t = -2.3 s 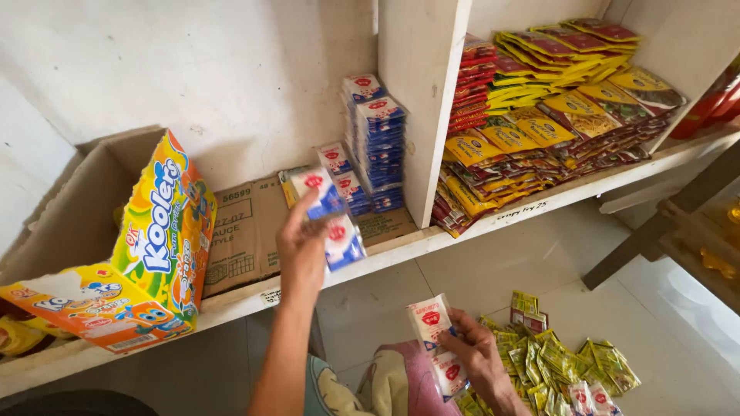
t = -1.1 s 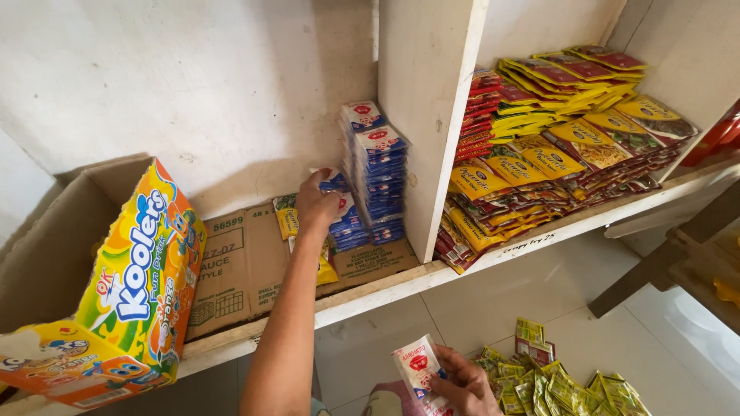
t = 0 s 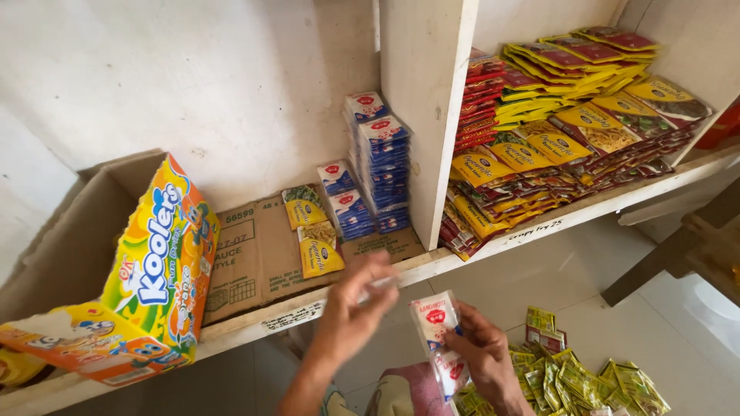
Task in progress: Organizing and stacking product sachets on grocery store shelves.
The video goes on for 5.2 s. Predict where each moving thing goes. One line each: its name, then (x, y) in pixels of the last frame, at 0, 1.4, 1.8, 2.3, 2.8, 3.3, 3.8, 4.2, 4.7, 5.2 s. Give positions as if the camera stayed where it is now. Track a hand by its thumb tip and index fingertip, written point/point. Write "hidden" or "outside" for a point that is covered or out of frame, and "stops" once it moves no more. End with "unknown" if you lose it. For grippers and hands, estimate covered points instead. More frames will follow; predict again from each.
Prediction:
white and blue twin sachet strip: (443, 344) (339, 267) (323, 199) (329, 187) (338, 187) (340, 185) (334, 182) stops
left hand: (396, 293)/(397, 279) (331, 279)/(315, 247) (317, 203)/(305, 179) (321, 191)/(315, 165) (336, 194)/(327, 170) (342, 189)/(324, 167) (343, 189)/(319, 168) (478, 343)/(469, 306) (512, 388)/(507, 364) (498, 379)/(488, 360)
right hand: (448, 336)/(447, 303) (383, 295)/(375, 283) (360, 232)/(354, 228) (357, 214)/(347, 207) (358, 216)/(352, 210) (386, 270)/(380, 258) (481, 367)/(479, 356) (599, 415)/(594, 415) outside outside

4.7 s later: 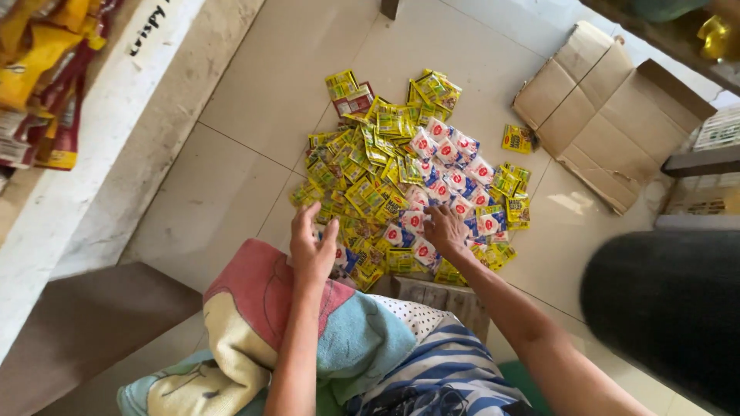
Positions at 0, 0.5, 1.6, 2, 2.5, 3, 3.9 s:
white and blue twin sachet strip: hidden hidden (400, 223) (366, 216) (397, 220) (259, 228) (288, 249)
white and blue twin sachet strip: (343, 257) (343, 257) (343, 257) (343, 257) (343, 257) (307, 237) hidden
left hand: (335, 219)/(320, 200) (323, 217)/(307, 203) (321, 221)/(311, 207) (352, 224)/(351, 213) (347, 216)/(331, 203) (248, 234)/(244, 230) (279, 249)/(260, 237)
right hand: (425, 221)/(426, 209) (407, 237)/(415, 205) (402, 222)/(401, 213) (373, 219)/(370, 214) (395, 196)/(395, 190) (321, 232)/(322, 226) (325, 254)/(316, 233)

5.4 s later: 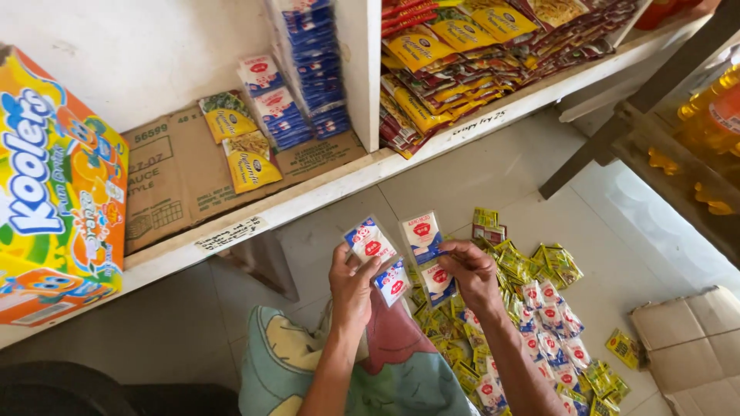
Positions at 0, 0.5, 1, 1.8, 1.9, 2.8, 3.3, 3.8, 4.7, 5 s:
white and blue twin sachet strip: (380, 262) (375, 266) (335, 250) (233, 102) (240, 97) (261, 99) stops
white and blue twin sachet strip: (430, 259) (427, 258) (394, 257) (372, 265) (376, 262) (385, 267) (389, 272) (389, 273) (369, 244) (347, 234)
left hand: (377, 259)/(361, 240) (371, 265)/(356, 249) (334, 243)/(311, 221) (227, 101)/(212, 67) (234, 94)/(224, 65) (241, 102)/(234, 60) (237, 103)/(222, 83) (233, 89)/(239, 95) (245, 110)/(241, 95) (322, 239)/(321, 218)
right hand: (443, 262)/(444, 248) (439, 259)/(434, 242) (408, 257)/(397, 244) (392, 269)/(378, 253) (393, 268)/(379, 251) (401, 274)/(388, 257) (404, 279)/(392, 262) (404, 280)/(393, 263) (389, 250)/(375, 232) (367, 239)/(354, 217)

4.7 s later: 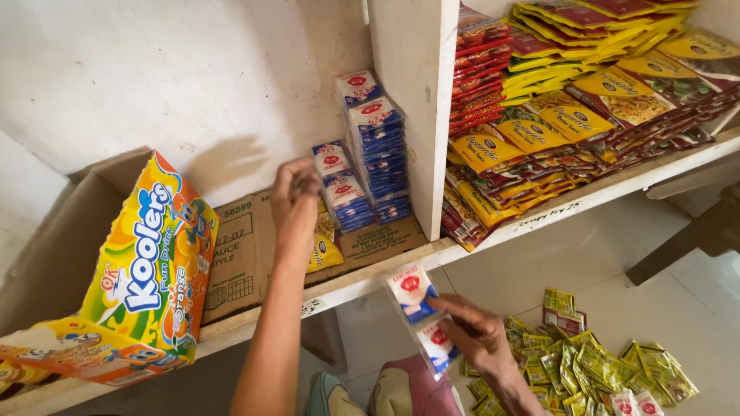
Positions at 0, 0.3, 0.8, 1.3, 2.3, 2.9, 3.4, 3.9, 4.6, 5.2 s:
white and blue twin sachet strip: (424, 320) (404, 311) (347, 281) (346, 282) (326, 168) (328, 173) (328, 173) (328, 173) hidden hidden
left hand: (318, 180)/(316, 166) (377, 313)/(378, 290) (349, 293)/(334, 259) (336, 287)/(335, 259) (323, 175)/(320, 145) (319, 164)/(316, 152) (324, 168)/(319, 158) (294, 183)/(303, 172) (548, 362)/(537, 328) (497, 356)/(489, 347)
right hand: (445, 327)/(432, 306) (423, 315)/(411, 292) (397, 341)/(385, 309) (374, 313)/(366, 302) (359, 203)/(347, 189) (360, 209)/(350, 190) (373, 249)/(368, 235) (462, 347)/(454, 336) outside outside

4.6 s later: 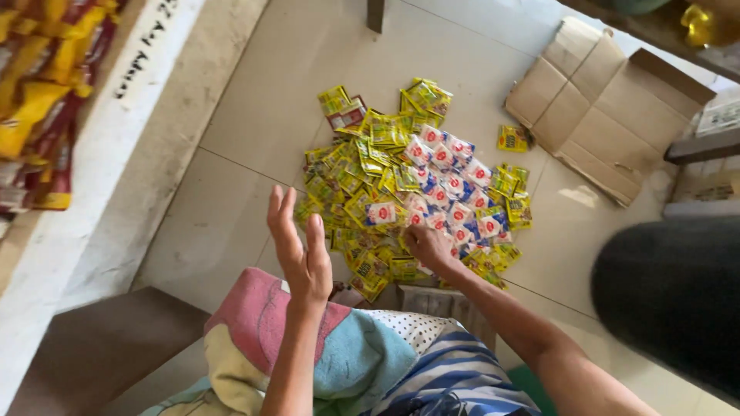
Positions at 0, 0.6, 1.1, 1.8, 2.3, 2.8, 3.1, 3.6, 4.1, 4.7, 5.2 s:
white and blue twin sachet strip: hidden hidden hidden hidden (398, 205) (357, 223) (351, 226) (338, 221) (332, 232) (307, 239) (163, 314)
white and blue twin sachet strip: hidden hidden hidden hidden (403, 211) (382, 231) (384, 222) (367, 210) (365, 203) (357, 201) (238, 235)
left hand: (318, 216)/(291, 190) (308, 222)/(303, 215) (311, 222)/(308, 215) (315, 220)/(311, 213) (333, 219)/(327, 208) (355, 223)/(358, 213) (351, 221)/(351, 212) (338, 218)/(336, 208) (320, 221)/(322, 209) (294, 234)/(294, 220) (153, 318)/(120, 276)
right hand: (403, 237)/(407, 237) (425, 236)/(435, 206) (402, 229)/(413, 192) (410, 229)/(409, 216) (409, 205)/(405, 195) (369, 195)/(367, 187) (373, 205)/(373, 197) (366, 205)/(363, 199) (368, 191)/(365, 162) (361, 199)/(355, 167) (245, 229)/(218, 171)

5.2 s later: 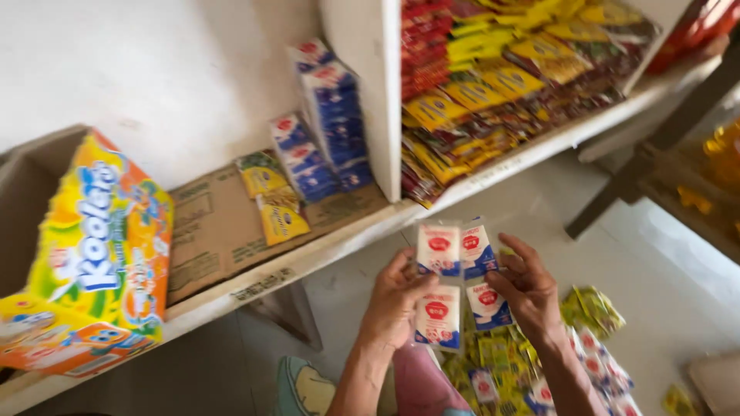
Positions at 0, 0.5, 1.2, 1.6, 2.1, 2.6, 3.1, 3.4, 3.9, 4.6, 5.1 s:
white and blue twin sachet strip: (438, 283) (257, 240) (239, 238) (236, 237) (237, 238) (237, 234) (223, 241) (246, 216) (260, 136) (283, 148) (282, 149)
white and blue twin sachet strip: (482, 277) (334, 186) (284, 136) (274, 136) (268, 140) (267, 142) (267, 142) (267, 142) hidden hidden hidden
left hand: (438, 281)/(433, 251) (251, 241)/(236, 232) (230, 241)/(213, 220) (227, 239)/(214, 219) (227, 240)/(213, 217) (232, 239)/(213, 211) (236, 238)/(179, 225) (251, 215)/(213, 198) (251, 132)/(238, 108) (282, 147)/(257, 128) (268, 129)/(251, 121)
right hand: (491, 277)/(503, 238) (357, 176)/(338, 158) (286, 123)/(275, 107) (286, 135)/(286, 124) (276, 158)/(277, 140) (228, 160)/(230, 149) (243, 255)/(211, 211) (295, 245)/(259, 228) (300, 171)/(272, 158) (305, 175)/(291, 168) (309, 180)/(294, 170)

